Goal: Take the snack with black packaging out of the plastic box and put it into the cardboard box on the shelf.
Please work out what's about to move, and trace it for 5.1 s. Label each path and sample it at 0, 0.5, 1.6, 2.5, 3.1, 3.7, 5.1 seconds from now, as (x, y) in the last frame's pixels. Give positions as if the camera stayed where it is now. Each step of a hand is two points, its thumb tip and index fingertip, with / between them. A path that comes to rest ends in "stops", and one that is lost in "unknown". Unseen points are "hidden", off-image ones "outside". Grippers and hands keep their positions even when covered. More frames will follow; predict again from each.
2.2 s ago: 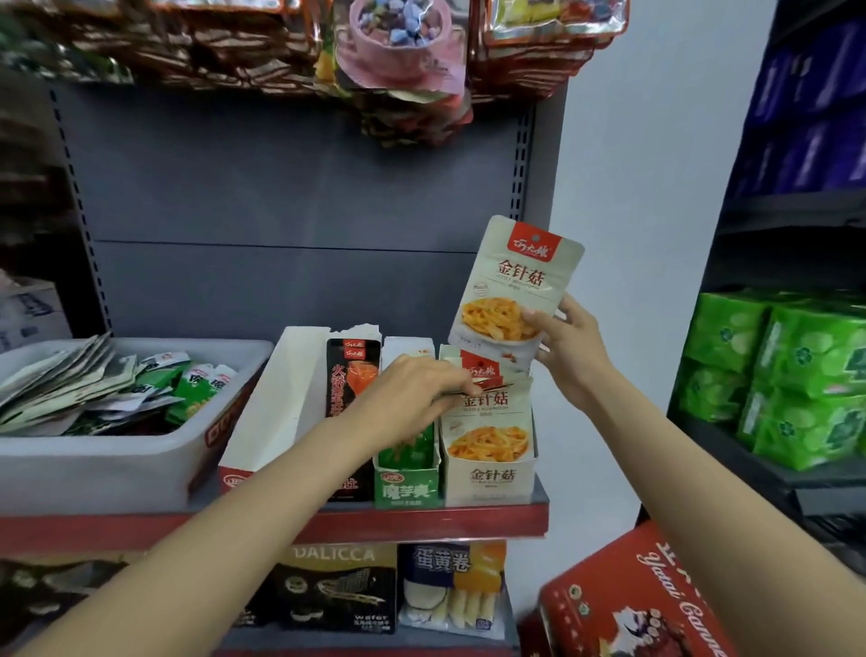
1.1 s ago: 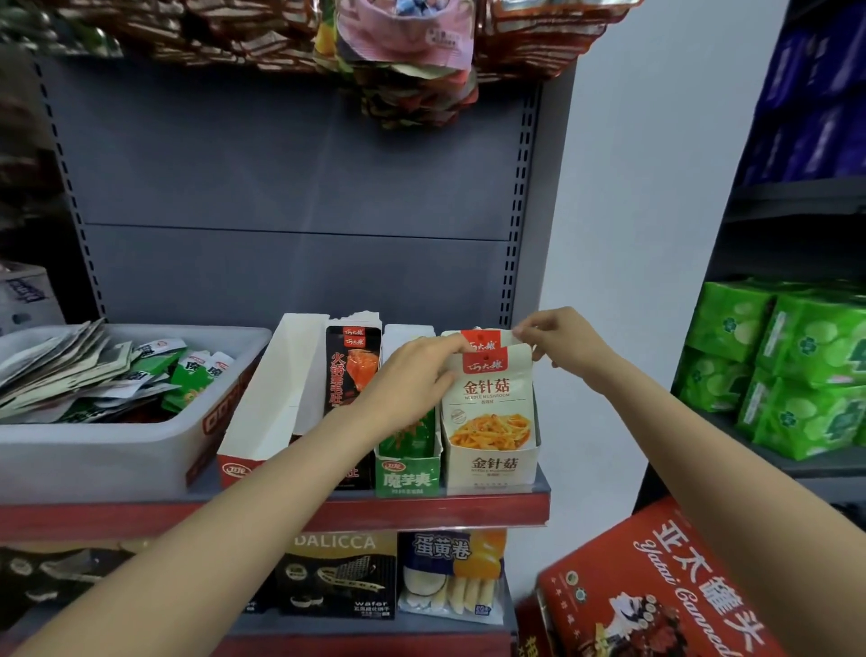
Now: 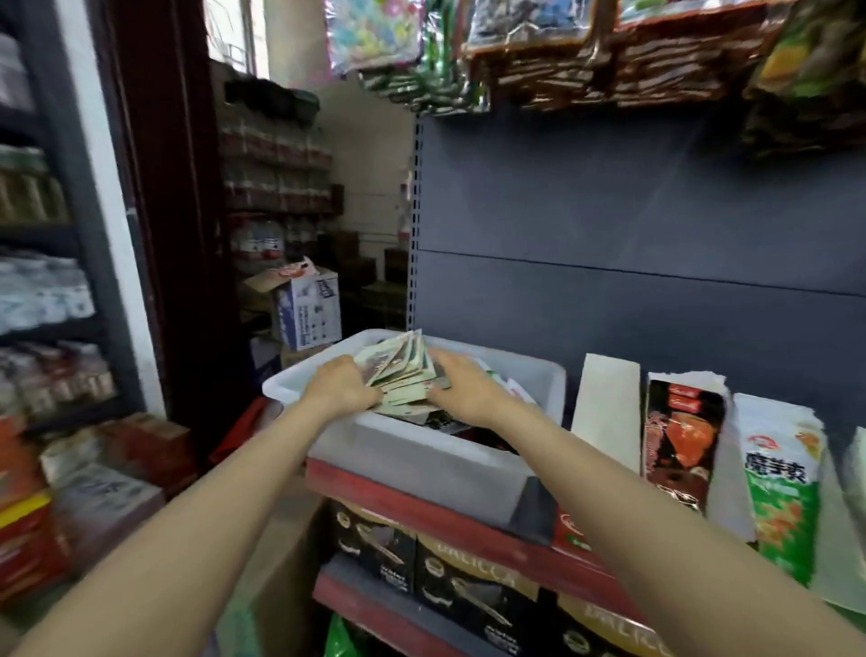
pale green enoki mushroom snack packet: hidden (398, 353) outside outside hidden hidden hidden
pale green enoki mushroom snack packet: hidden hidden hidden hidden hidden (388, 353) (451, 294)
left hand: (377, 393)/(354, 376) (387, 356)/(413, 343) outside outside (855, 476)/(856, 459) (387, 372)/(371, 340) (424, 279)/(414, 268)
right hand: (428, 387)/(424, 351) (442, 376)/(434, 327) outside outside outside/(861, 433) (437, 374)/(430, 343) (475, 285)/(466, 291)

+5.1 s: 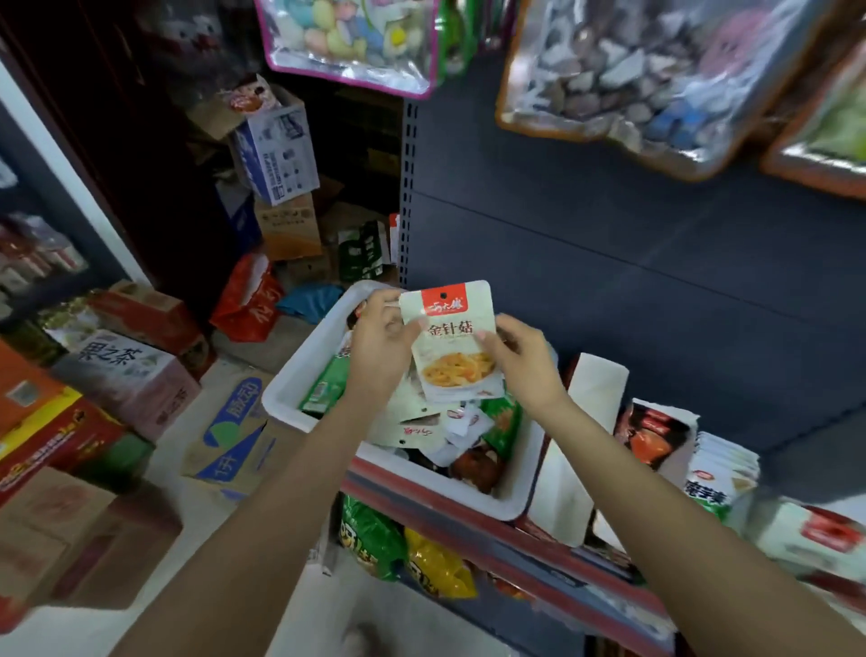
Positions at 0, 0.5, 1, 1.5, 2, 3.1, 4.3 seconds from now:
pale green enoki mushroom snack packet: (452, 340) (643, 421) outside outside (855, 554) hidden hidden
left hand: (423, 319)/(411, 301) (611, 405)/(616, 351) (825, 527)/(820, 526) (834, 612)/(851, 583) (847, 589)/(848, 564) (358, 379)/(349, 366) (358, 338)/(365, 322)
right hand: (479, 331)/(469, 333) (668, 407)/(673, 390) outside outside outside (421, 393)/(422, 366) (392, 324)/(387, 352)

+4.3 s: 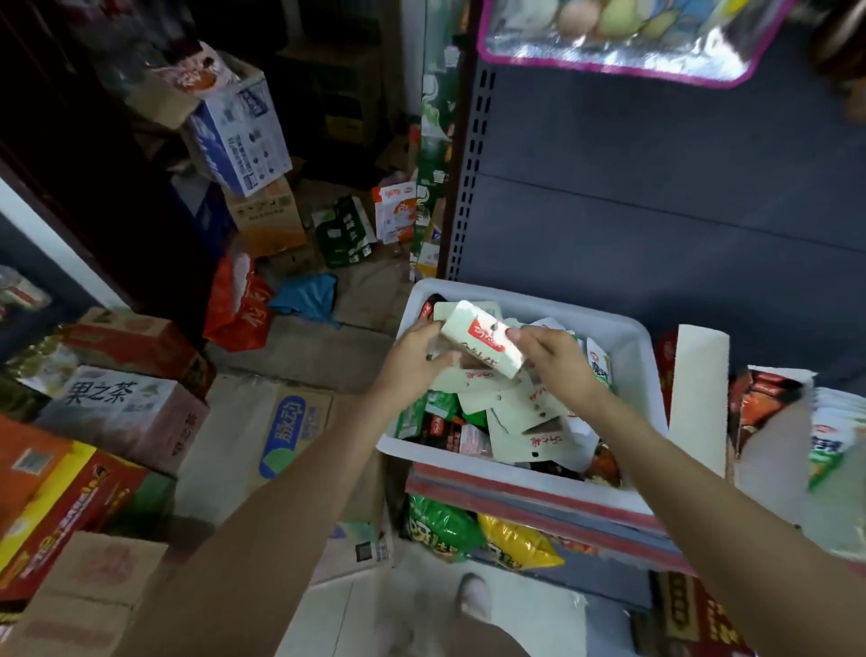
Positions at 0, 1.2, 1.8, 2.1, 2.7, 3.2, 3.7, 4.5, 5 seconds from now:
pale green enoki mushroom snack packet: (480, 340) outside outside outside outside outside hidden hidden hidden
pale green enoki mushroom snack packet: hidden (470, 345) (470, 345) (470, 345) (470, 345) (470, 345) (470, 345) (470, 345) (491, 353)
left hand: (458, 351)/(458, 331) outside outside outside outside outside outside (467, 399)/(462, 351) (492, 384)/(488, 381)
right hand: (508, 334)/(508, 365) outside outside outside outside outside outside (524, 401)/(514, 347) (528, 382)/(523, 330)

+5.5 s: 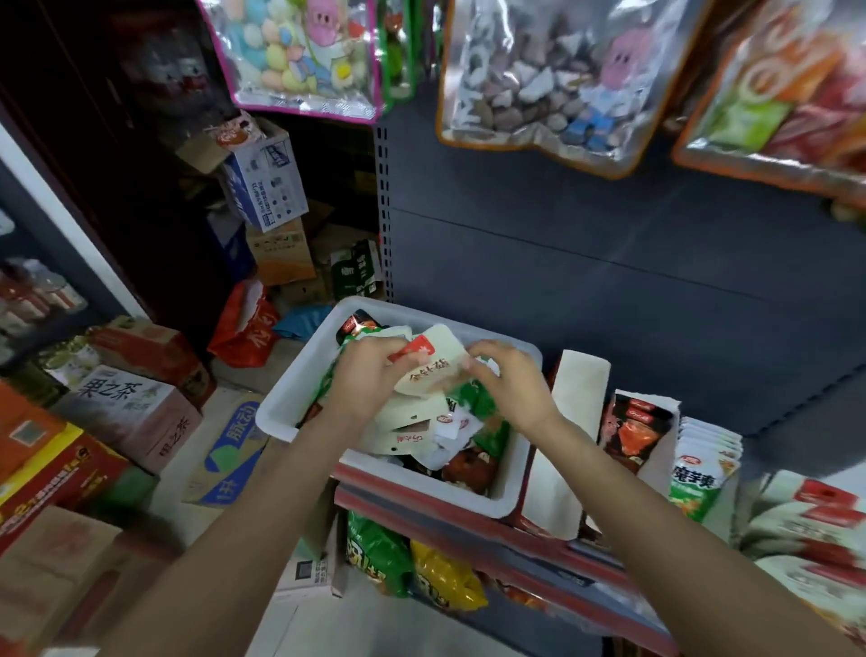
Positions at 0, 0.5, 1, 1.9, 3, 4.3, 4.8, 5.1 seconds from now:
pale green enoki mushroom snack packet: (430, 362) (728, 412) outside (842, 486) hidden hidden hidden hidden
pale green enoki mushroom snack packet: hidden (391, 370) (391, 370) (391, 370) (391, 370) (381, 354) (526, 390) (709, 412)
left hand: (426, 354)/(410, 374) (717, 404)/(696, 376) (798, 514)/(789, 461) (817, 558)/(855, 545) (760, 455)/(764, 441) (357, 360)/(365, 361) (504, 373)/(500, 354) (671, 402)/(659, 377)
right hand: (462, 358)/(457, 366) (769, 428)/(792, 442) outside outside (812, 467)/(788, 457) (416, 379)/(418, 380) (552, 381)/(559, 360) (738, 419)/(754, 412)

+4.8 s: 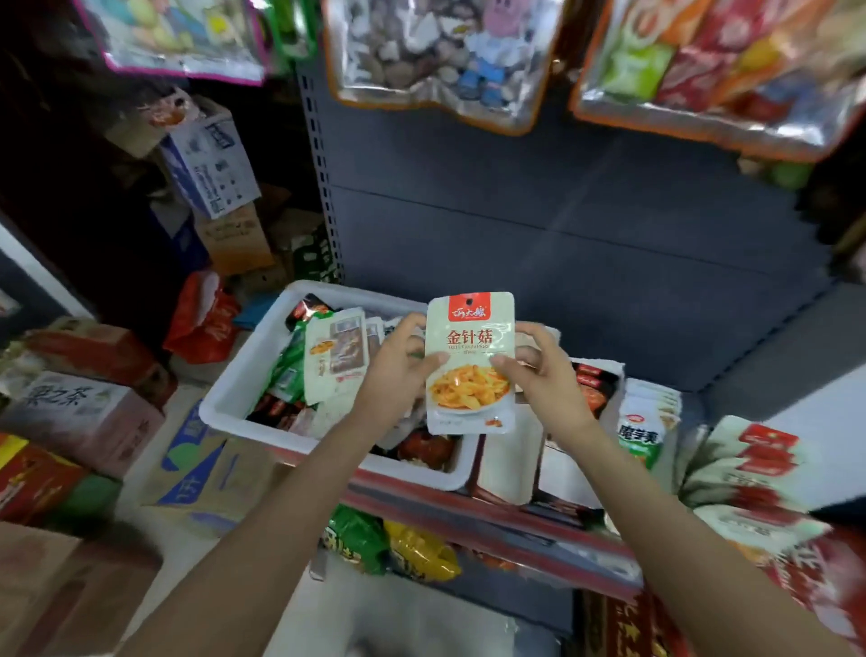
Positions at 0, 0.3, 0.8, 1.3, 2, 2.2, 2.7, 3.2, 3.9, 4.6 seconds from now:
pale green enoki mushroom snack packet: (470, 363) (649, 373) outside (791, 428) (784, 437) (794, 442) hidden hidden hidden hidden
pale green enoki mushroom snack packet: (336, 354) (336, 354) (336, 354) (336, 354) (336, 354) (336, 354) (336, 354) (343, 350) (349, 353) (630, 386)
left hand: (448, 348)/(442, 329) (609, 365)/(597, 341) (710, 450)/(725, 409) (703, 465)/(757, 453) (718, 458)/(749, 437) (718, 454)/(747, 432) (639, 400)/(632, 389) (345, 384)/(323, 341) (313, 376)/(338, 358) (598, 391)/(607, 367)
right hand: (495, 353)/(500, 331) (670, 376)/(683, 368) outside (819, 448)/(816, 434) (836, 428)/(821, 438) (849, 446)/(827, 455) (690, 405)/(669, 397) (386, 390)/(393, 338) (374, 378)/(363, 338) (663, 391)/(652, 372)

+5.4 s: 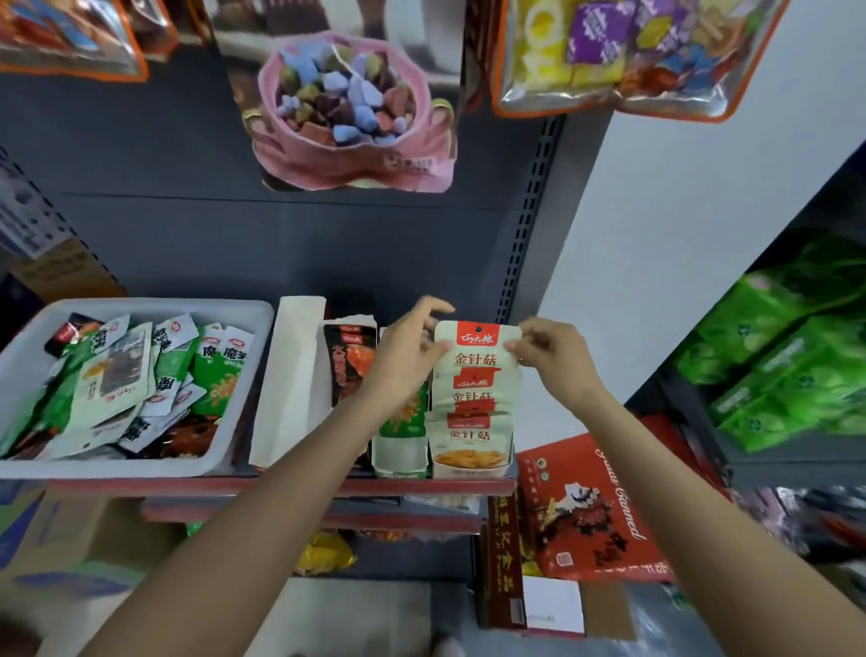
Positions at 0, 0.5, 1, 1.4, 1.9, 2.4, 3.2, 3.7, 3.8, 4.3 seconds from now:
pale green enoki mushroom snack packet: (114, 375) (114, 375) (114, 375) (120, 371) (128, 380) (135, 356) (434, 333) (478, 347) (477, 351) (474, 363)
left hand: (450, 340)/(453, 314) (444, 349)/(450, 342) (258, 345)/(264, 332) (75, 390)/(79, 352) (90, 434)/(86, 369) (47, 370)/(60, 367) (393, 326)/(392, 330) (444, 334)/(440, 321) (442, 346)/(435, 338) (441, 354)/(443, 349)
right hand: (510, 339)/(511, 349) (501, 345)/(497, 340) (306, 337)/(296, 331) (116, 386)/(118, 332) (114, 423)/(118, 364) (124, 344)/(126, 363) (451, 314)/(446, 300) (510, 328)/(510, 333) (506, 339)/(508, 346) (500, 355)/(498, 353)

